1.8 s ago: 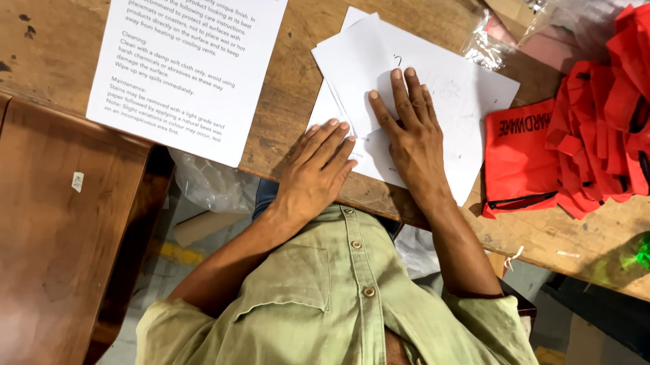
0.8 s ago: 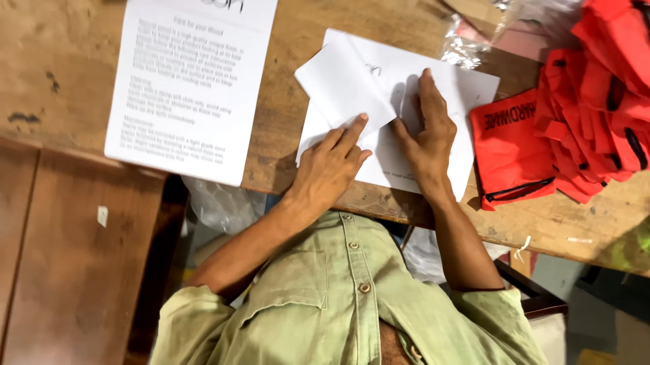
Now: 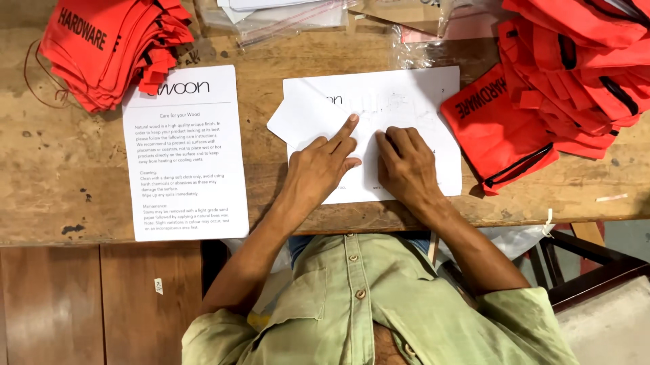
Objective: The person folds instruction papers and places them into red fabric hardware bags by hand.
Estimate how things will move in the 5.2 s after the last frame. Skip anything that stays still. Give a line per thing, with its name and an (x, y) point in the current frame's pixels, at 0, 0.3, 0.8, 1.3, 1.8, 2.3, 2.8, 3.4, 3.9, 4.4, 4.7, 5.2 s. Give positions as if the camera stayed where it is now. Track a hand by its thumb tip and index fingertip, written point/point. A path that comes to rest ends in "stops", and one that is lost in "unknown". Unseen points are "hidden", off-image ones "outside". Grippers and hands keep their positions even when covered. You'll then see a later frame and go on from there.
folded white instruction paper: (315, 127) (309, 120) (306, 117) (301, 136) (286, 156) (277, 143) (281, 127) (312, 81) (312, 81) (312, 81) (388, 55) (380, 146)
red fabric hardware bag: (89, 30) (89, 30) (89, 30) (89, 30) (89, 30) (86, 36) (28, 1) (290, 109) (284, 113) (298, 112) (293, 111) (297, 117)
left hand: (358, 165)/(345, 150) (358, 165)/(365, 132) (370, 155)/(351, 115) (313, 113)/(289, 72) (289, 108)/(296, 101) (157, 32)/(134, 28) outside (302, 171)/(312, 161) (323, 136)/(327, 122) (303, 169)/(304, 157) (321, 142)/(318, 134) (324, 135)/(321, 135)
right hand: (386, 152)/(380, 132) (387, 152)/(377, 132) (377, 156)/(372, 132) (337, 139)/(360, 127) (345, 137)/(347, 121) (341, 137)/(342, 132) (341, 128)/(351, 95) (352, 113)/(337, 123) (341, 123)/(331, 127) (345, 108)/(347, 112) (383, 94)/(388, 89) (379, 179)/(373, 164)

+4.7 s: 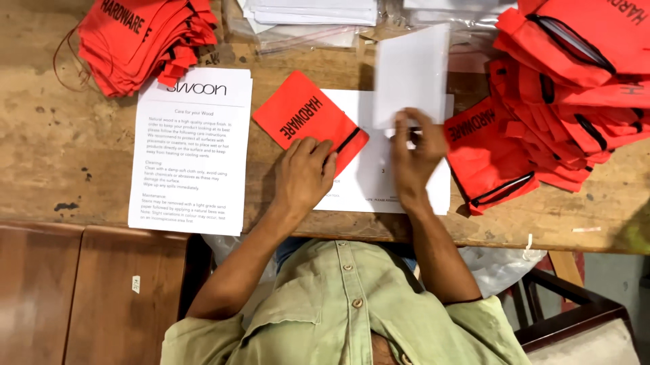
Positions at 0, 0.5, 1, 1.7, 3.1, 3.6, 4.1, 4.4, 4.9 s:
folded white instruction paper: (411, 78) (391, 165) (386, 167) (387, 166) (364, 186) (359, 183) (349, 181) (348, 183) (349, 172)
red fabric hardware bag: (309, 122) (313, 128) (311, 130) (314, 141) (311, 125) (302, 122) (289, 123) (293, 122) (299, 122)
left hand: (331, 155)/(329, 147) (336, 149)/(332, 148) (338, 152)/(334, 152) (350, 155)/(344, 156) (346, 146)/(348, 137) (346, 152)/(352, 126) (343, 138)/(346, 130) (348, 147)/(354, 139) (329, 171)/(329, 159)
right hand: (399, 116)/(403, 112) (385, 198)/(380, 183) (387, 199)/(383, 182) (382, 194)/(378, 179) (380, 174)/(375, 174) (372, 163)/(381, 184) (363, 160)/(374, 179) (361, 158)/(373, 179) (372, 149)/(377, 173)

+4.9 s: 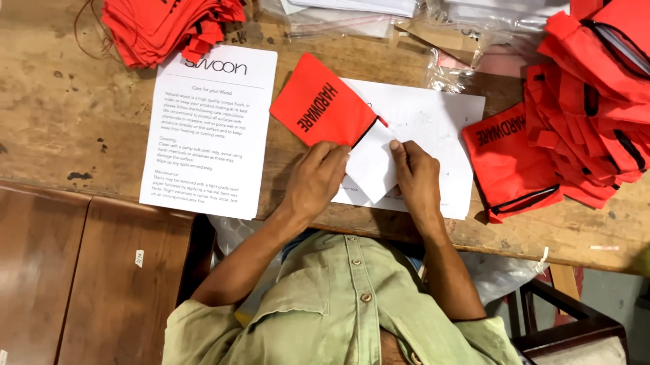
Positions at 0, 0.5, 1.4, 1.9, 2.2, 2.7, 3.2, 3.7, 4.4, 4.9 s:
folded white instruction paper: (372, 162) (374, 160) (385, 160) (393, 152) hidden hidden hidden hidden hidden hidden
red fabric hardware bag: (323, 106) (320, 100) (353, 101) (353, 130) (347, 134) (339, 124) (320, 114) outside hidden hidden
left hand: (346, 160)/(347, 148) (352, 133)/(358, 118) (361, 158)/(370, 142) (371, 173)/(381, 156) (374, 176)/(375, 136) (345, 184)/(365, 177) (341, 190)/(352, 182) (347, 193)/(355, 189) (264, 247)/(283, 221) (236, 215)/(239, 187)
right hand: (392, 142)/(394, 166) (391, 179)/(387, 174) (398, 164)/(398, 166) (378, 167)/(380, 165) (371, 163)/(395, 155) (373, 154)/(388, 134) (357, 133)/(377, 119) outside (454, 147)/(468, 133) (439, 168)/(447, 159)

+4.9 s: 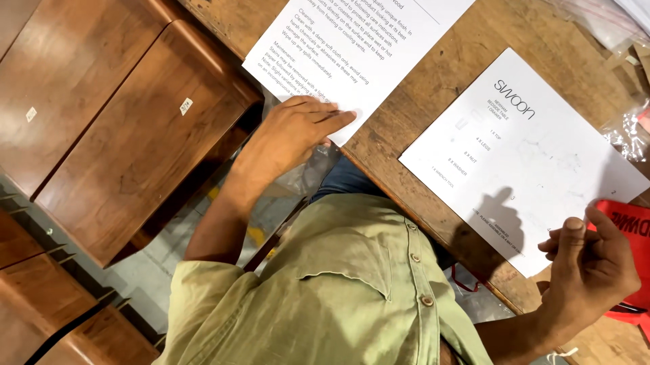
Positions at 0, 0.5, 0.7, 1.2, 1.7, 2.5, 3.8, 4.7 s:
white wood care sheet: (350, 46) (347, 45) (360, 39) (369, 34) (350, 44) (457, 142) hidden (548, 146)
white assembly instruction sheet: (520, 160) (520, 160) (520, 160) (523, 153) (466, 172) outside (540, 165) (546, 155)
left hand: (329, 138)/(353, 113) (331, 121)/(327, 102) (350, 102)/(352, 88) (368, 103)/(368, 91) (364, 105)/(366, 93) (406, 185)/(417, 186) (414, 156)/(425, 140) (427, 127)/(419, 115)
right hand: (572, 219)/(582, 213) (557, 242)/(583, 220) (566, 342)/(623, 282) (453, 233)/(507, 194) (423, 234)/(444, 206) (615, 289)/(600, 302) (512, 224)/(531, 212) (577, 196)/(613, 182)

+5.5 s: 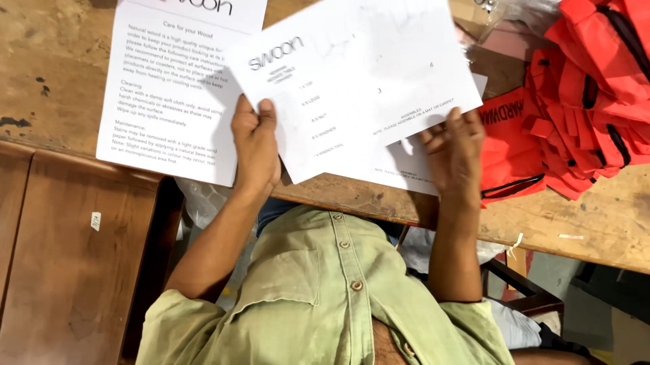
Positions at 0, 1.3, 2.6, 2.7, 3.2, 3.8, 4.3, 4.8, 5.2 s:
white wood care sheet: (310, 167) (314, 104) (321, 122) (319, 121) (319, 127) (370, 82) (339, 91) (345, 93) (346, 95)
left hand: (266, 97)/(272, 86) (281, 106)/(299, 110) (290, 125)/(277, 80) (290, 124)/(277, 79) (284, 122)/(271, 79) (374, 180)/(374, 139) (333, 188)/(348, 160) (346, 177)/(348, 160) (350, 175)/(351, 153)
right hand: (453, 111)/(448, 100) (356, 168)/(324, 139) (360, 190)/(373, 153) (356, 171)/(369, 133) (325, 78)/(361, 17) (393, 111)/(393, 103) (396, 135)/(371, 98) (389, 133)/(366, 111) (381, 135)/(366, 113)

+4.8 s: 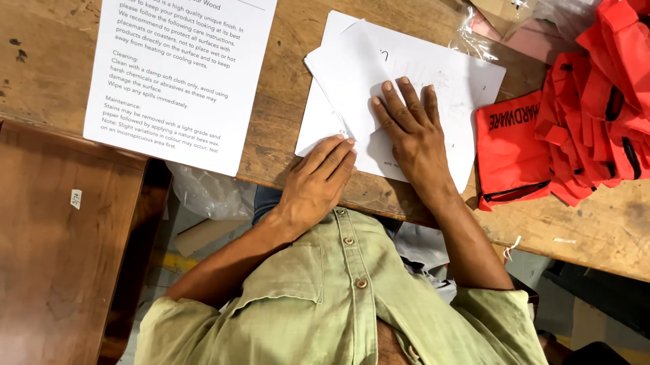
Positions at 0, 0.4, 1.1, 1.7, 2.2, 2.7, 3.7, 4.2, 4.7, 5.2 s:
white wood care sheet: (353, 81) (354, 83) (356, 88) (344, 102) (340, 97) (345, 97) (356, 111) (357, 104) (324, 94) (377, 103)
left hand: (350, 170)/(353, 153) (355, 168)/(357, 145) (373, 157)/(365, 138) (369, 162)/(396, 132) (367, 164)/(387, 130) (375, 118)/(360, 75) (355, 113)/(356, 50) (356, 99)/(355, 67) (335, 103)/(357, 88) (369, 108)/(376, 107)
right hand: (396, 126)/(374, 102) (387, 127)/(374, 103) (407, 125)/(417, 87) (399, 163)/(391, 136) (404, 157)/(403, 127) (397, 153)/(403, 126) (387, 153)/(395, 138) (369, 122)/(398, 115) (362, 111)/(379, 115) (411, 87)/(418, 72)

